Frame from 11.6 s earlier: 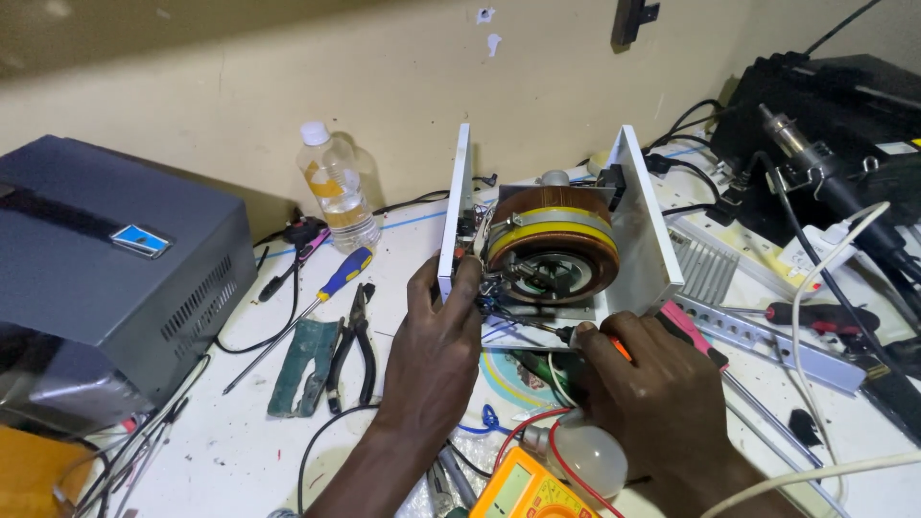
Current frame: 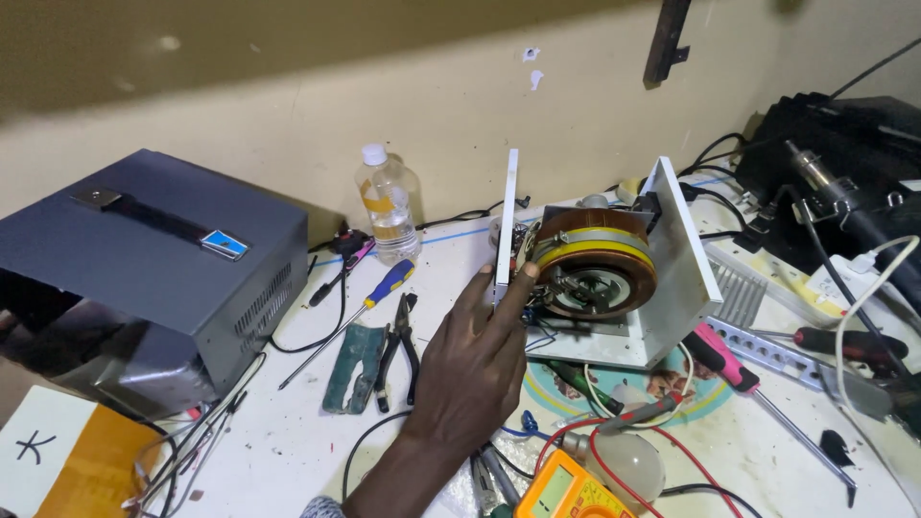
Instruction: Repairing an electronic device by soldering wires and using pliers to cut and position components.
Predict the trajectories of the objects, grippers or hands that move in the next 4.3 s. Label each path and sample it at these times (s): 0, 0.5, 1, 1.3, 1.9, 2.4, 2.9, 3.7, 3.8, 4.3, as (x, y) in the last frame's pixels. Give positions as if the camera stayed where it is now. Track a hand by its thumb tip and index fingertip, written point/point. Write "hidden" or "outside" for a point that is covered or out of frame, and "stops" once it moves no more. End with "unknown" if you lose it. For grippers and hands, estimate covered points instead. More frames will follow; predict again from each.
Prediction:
soldering iron with clear orange handle: hidden (794, 385) (789, 362) (784, 338) (648, 388) (715, 383) (696, 401) (684, 396) (680, 393) (675, 397)
left hand: (523, 335)/(520, 327) (445, 363)/(448, 345) (455, 383)/(466, 375) (447, 363)/(454, 351) (566, 415)/(571, 409) (551, 345)/(544, 349) (539, 357)/(537, 361) (525, 360)/(514, 335) (525, 355)/(518, 340) (524, 365)/(520, 337)

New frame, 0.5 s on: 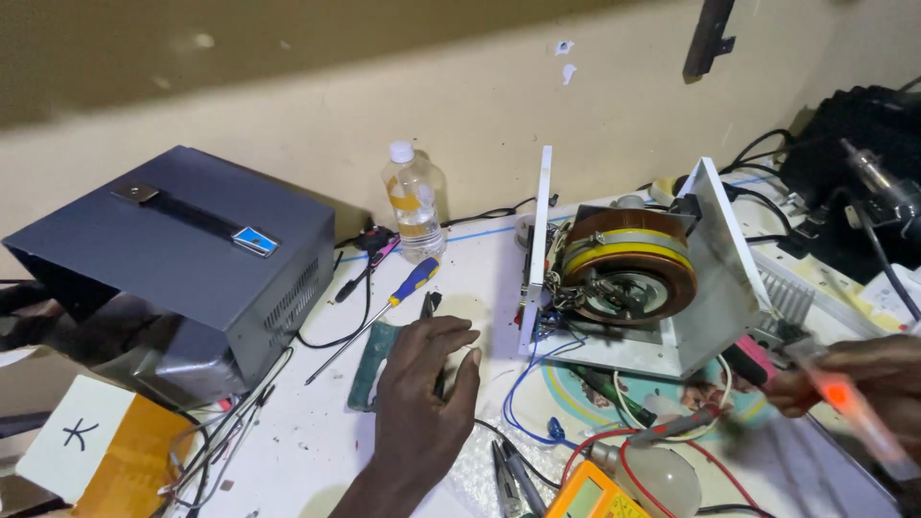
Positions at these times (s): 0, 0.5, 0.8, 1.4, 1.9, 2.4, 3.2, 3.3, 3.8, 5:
soldering iron with clear orange handle: (838, 391) (836, 367) (835, 340) (684, 388) (752, 385) (731, 403) (718, 398) (714, 394) (708, 398) (709, 402)
thin blue wire: (530, 367) (530, 367) (530, 367) (530, 367) hidden hidden (553, 338) stops
left hand: (473, 354)/(476, 336) (479, 375)/(491, 368) (473, 354)/(480, 343) (595, 411)/(600, 405) (580, 340)/(573, 344) (566, 352)/(564, 356) (552, 354)/(541, 329) (553, 349)/(545, 334) (551, 359)/(547, 331) (557, 355)/(552, 365)
right hand: (828, 372)/(793, 374) (898, 335)/(913, 296) (769, 327)/(754, 324) (660, 418)/(646, 385) (787, 419)/(745, 368) (746, 416)/(737, 402) (734, 394)/(715, 391) (727, 393)/(711, 389) (716, 394)/(702, 388) (710, 412)/(702, 391)

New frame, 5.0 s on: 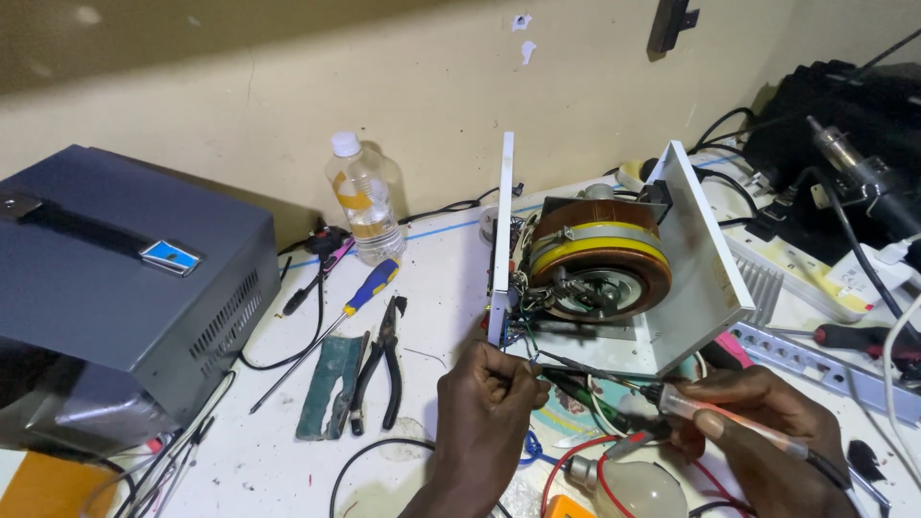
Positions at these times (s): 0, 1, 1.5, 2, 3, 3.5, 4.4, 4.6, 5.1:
left hand: (531, 368)/(527, 379) (532, 369)/(529, 371) (525, 358)/(529, 371) (518, 367)/(525, 367) (545, 357)/(547, 332) (543, 360)/(548, 335) (556, 355)/(547, 337) (548, 363)/(557, 356) (540, 375)/(547, 347)
right hand: (696, 422)/(686, 398) (694, 427)/(681, 399) (699, 419)/(684, 398) (711, 393)/(688, 385) (711, 383)/(709, 396) (711, 382)/(709, 398) (715, 390)/(711, 399) (711, 390)/(709, 402) (708, 393)/(699, 386)

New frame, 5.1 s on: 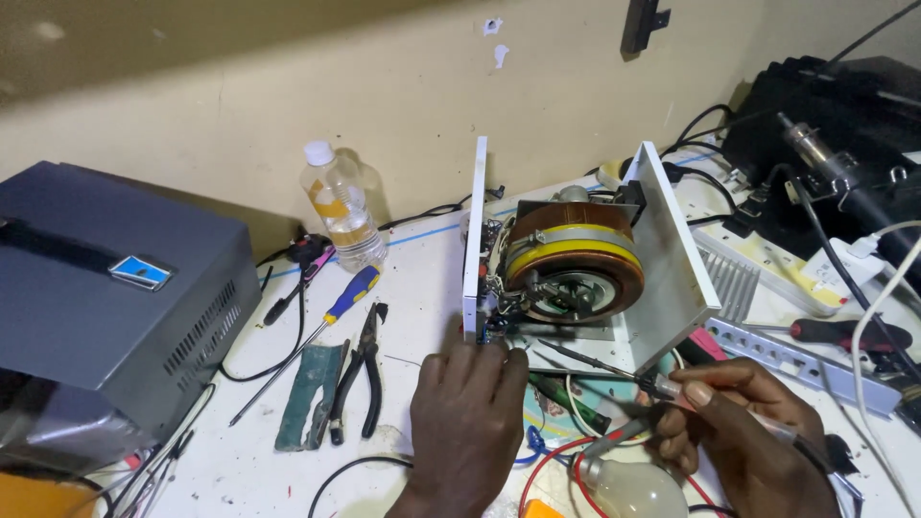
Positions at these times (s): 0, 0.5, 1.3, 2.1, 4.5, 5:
soldering iron with clear orange handle: (681, 396) (682, 399) (658, 410) (665, 410) hidden hidden
left hand: (517, 375)/(523, 347) (511, 372)/(521, 365) (495, 367)/(513, 363) (501, 363)/(508, 367) (498, 365)/(518, 355) (506, 365)/(516, 352)
right hand: (683, 388)/(675, 381) (686, 397)/(675, 389) (649, 417)/(645, 400) (664, 462)/(653, 404) unknown

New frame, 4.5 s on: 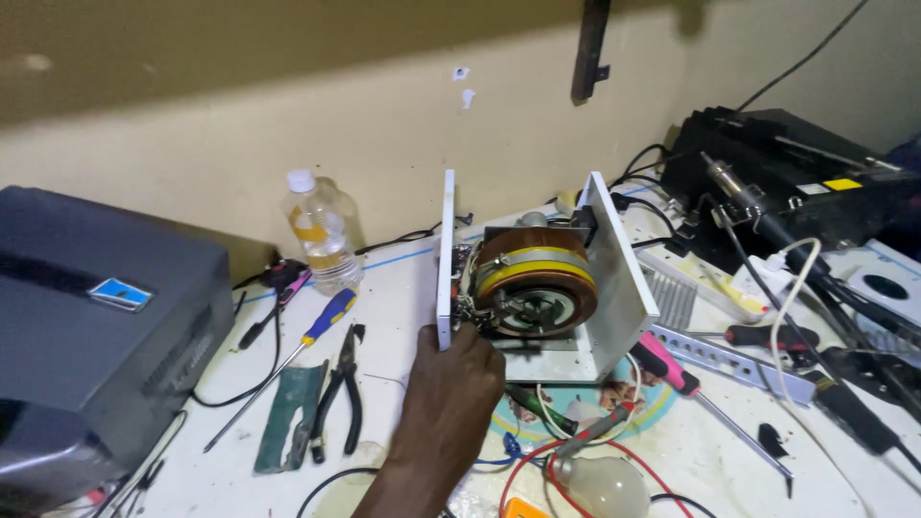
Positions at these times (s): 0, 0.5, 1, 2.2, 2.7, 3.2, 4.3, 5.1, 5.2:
black electrical tape: hidden hidden hidden hidden (500, 397) (500, 396) (500, 401) (506, 414) (500, 417)
left hand: (472, 384)/(491, 374) (480, 383)/(489, 371) (486, 376)/(498, 352) (482, 426)/(490, 416) (487, 409)/(488, 394) (500, 403)/(488, 393) (483, 405)/(475, 392) (490, 419)/(489, 421) (469, 408)/(468, 416)

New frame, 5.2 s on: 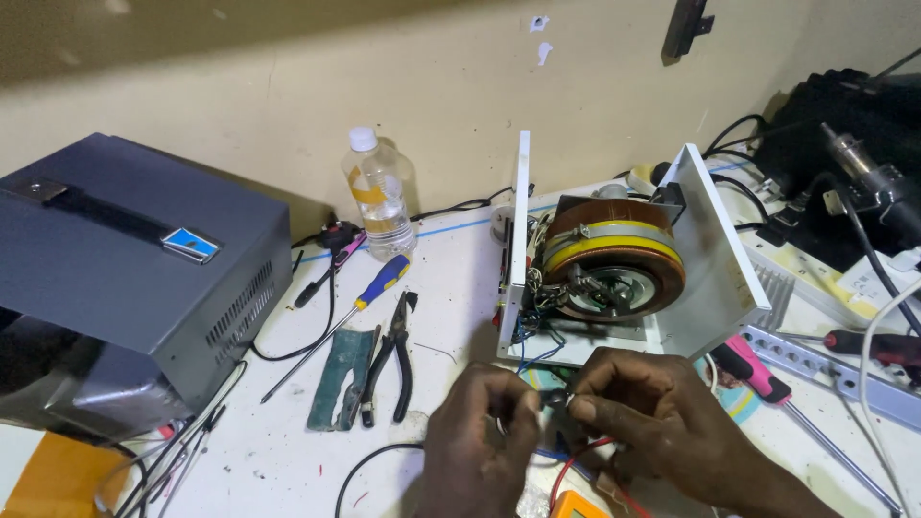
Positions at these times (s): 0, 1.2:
thin blue wire: (527, 355) (560, 331)
black electrical tape: (558, 406) (597, 367)
left hand: (526, 393)/(523, 400) (556, 398)/(558, 336)
right hand: (571, 404)/(578, 418) (603, 350)/(597, 344)

